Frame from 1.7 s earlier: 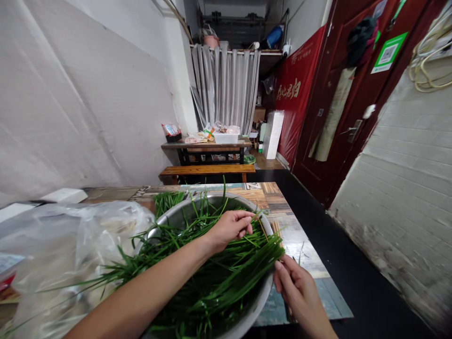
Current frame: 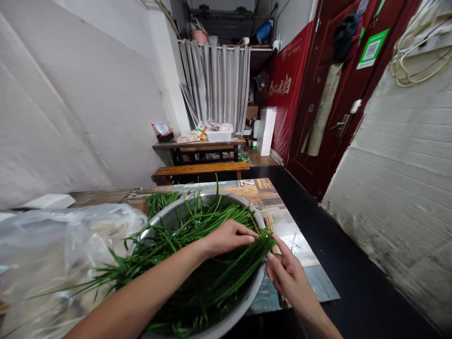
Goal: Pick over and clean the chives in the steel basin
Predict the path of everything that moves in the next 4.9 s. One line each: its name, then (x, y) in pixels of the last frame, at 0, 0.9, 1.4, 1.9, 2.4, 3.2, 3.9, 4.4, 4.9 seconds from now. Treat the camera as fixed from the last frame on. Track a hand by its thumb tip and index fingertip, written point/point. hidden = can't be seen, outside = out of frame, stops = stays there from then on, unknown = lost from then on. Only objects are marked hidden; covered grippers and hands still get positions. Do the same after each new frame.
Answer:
bunch of chives on a bamboo skewer: (242, 265) (250, 268) (247, 264) (247, 265) (243, 263) (243, 264) (242, 265) stops
single chive stalk: hidden (234, 214) (238, 209) (217, 196) (240, 215) (241, 214) (241, 217) (242, 218) (248, 228)
left hand: (256, 241)/(261, 238) (238, 214)/(240, 217) (243, 208)/(244, 212) (221, 193)/(222, 193) (244, 216)/(245, 215) (244, 213)/(246, 214) (245, 214)/(246, 220) (246, 216)/(248, 221) (254, 226)/(251, 239)
right hand: (268, 252)/(268, 234) (274, 264)/(277, 279) (271, 258)/(271, 270) (269, 260)/(272, 276) (267, 256)/(266, 269) (266, 257)/(265, 269) (266, 259)/(267, 274) stops

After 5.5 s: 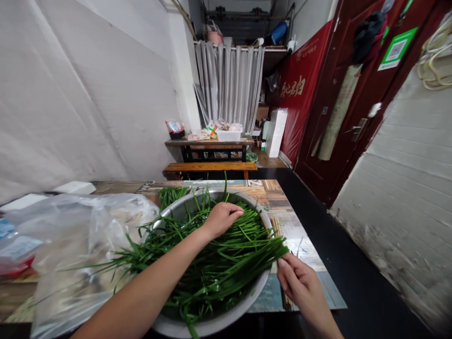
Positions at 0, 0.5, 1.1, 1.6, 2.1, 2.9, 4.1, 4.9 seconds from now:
single chive stalk: hidden (232, 218) (253, 214) (252, 214) (254, 218) hidden hidden hidden
single chive stalk: hidden hidden hidden hidden hidden (233, 214) (239, 200) (248, 210)
left hand: (245, 215)/(248, 216) (234, 219)/(235, 217) (256, 215)/(258, 213) (255, 213)/(256, 213) (256, 218)/(259, 218) (234, 217)/(236, 218) (241, 199)/(242, 203) (251, 211)/(252, 211)
right hand: (278, 260)/(280, 278) (278, 263)/(283, 283) (275, 255)/(279, 273) (274, 254)/(276, 270) (274, 254)/(277, 268) (274, 257)/(279, 274) (269, 249)/(272, 262) (268, 247)/(267, 256)

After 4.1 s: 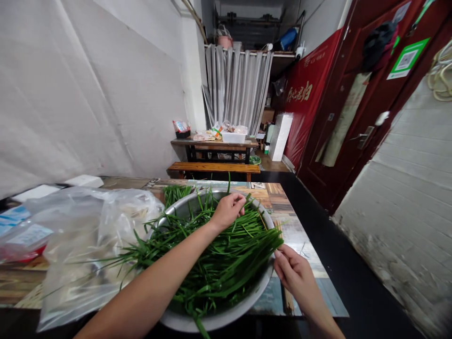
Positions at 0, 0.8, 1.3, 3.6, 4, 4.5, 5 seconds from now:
bunch of chives on a bamboo skewer: (251, 258) (251, 259) (251, 258) hidden (254, 266) stops
single chive stalk: (244, 201) (253, 211) (254, 214) hidden hidden hidden hidden
single chive stalk: hidden hidden hidden hidden hidden (243, 206) (237, 196)
left hand: (247, 200)/(247, 204) (257, 212)/(257, 212) (255, 213)/(259, 212) (235, 207)/(238, 209) (241, 209)/(241, 208) (242, 210)/(244, 209) (237, 200)/(240, 199)

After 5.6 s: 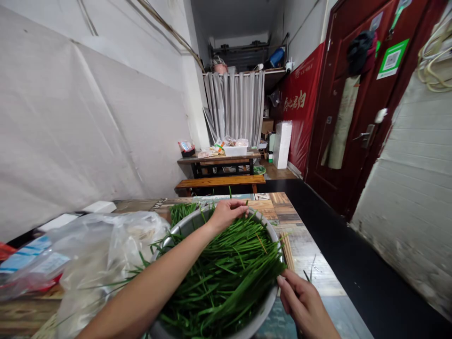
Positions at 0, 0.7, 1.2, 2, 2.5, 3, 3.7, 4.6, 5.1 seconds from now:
bunch of chives on a bamboo skewer: (256, 281) (247, 278) (247, 278) (247, 278) (249, 278) (251, 298) (261, 283) (255, 276) (254, 275)
single chive stalk: (244, 205) (245, 230) (246, 230) (247, 231) (256, 243) hidden hidden hidden hidden
single chive stalk: hidden hidden hidden hidden hidden hidden (252, 215) (256, 229) (255, 230)
left hand: (249, 210)/(249, 210) (248, 231)/(247, 229) (248, 229)/(250, 230) (250, 230)/(251, 230) (259, 245)/(263, 243) (269, 287)/(263, 290) (252, 219)/(254, 219) (257, 233)/(260, 230) (255, 232)/(259, 229)
right hand: (278, 279)/(283, 299) (269, 272)/(275, 291) (268, 270)/(274, 291) (268, 270)/(274, 291) (271, 270)/(279, 294) (282, 297)/(279, 312) (286, 288)/(280, 298) (280, 276)/(276, 285) (278, 277)/(274, 287)

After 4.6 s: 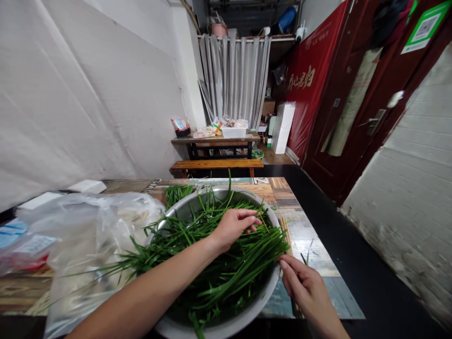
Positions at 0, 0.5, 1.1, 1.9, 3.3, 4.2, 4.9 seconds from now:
single chive stalk: (256, 215) (256, 216) (264, 236) hidden hidden hidden hidden
single chive stalk: hidden hidden hidden (245, 208) (255, 211) hidden hidden
left hand: (258, 219)/(261, 216) (256, 219)/(260, 215) (263, 237)/(273, 235) (246, 211)/(247, 210) (258, 212)/(256, 214) (241, 211)/(243, 211) (250, 218)/(250, 216)

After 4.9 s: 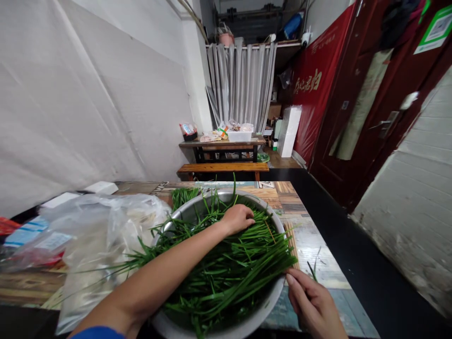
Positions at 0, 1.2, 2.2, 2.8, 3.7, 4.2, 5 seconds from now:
bunch of chives on a bamboo skewer: (261, 271) (261, 268) (256, 197) (219, 232) (225, 242) stops
single chive stalk: (253, 218) (259, 215) (199, 178) (190, 193) (219, 206) stops
left hand: (255, 222)/(255, 220) (261, 216)/(263, 215) (196, 189)/(204, 179) (191, 197)/(200, 187) (218, 206)/(223, 203) stops
right hand: (286, 279)/(278, 282) (287, 273)/(279, 281) (285, 213)/(275, 200) (240, 230)/(239, 217) (241, 235)/(240, 240) (241, 235)/(238, 238) (240, 234)/(239, 245)

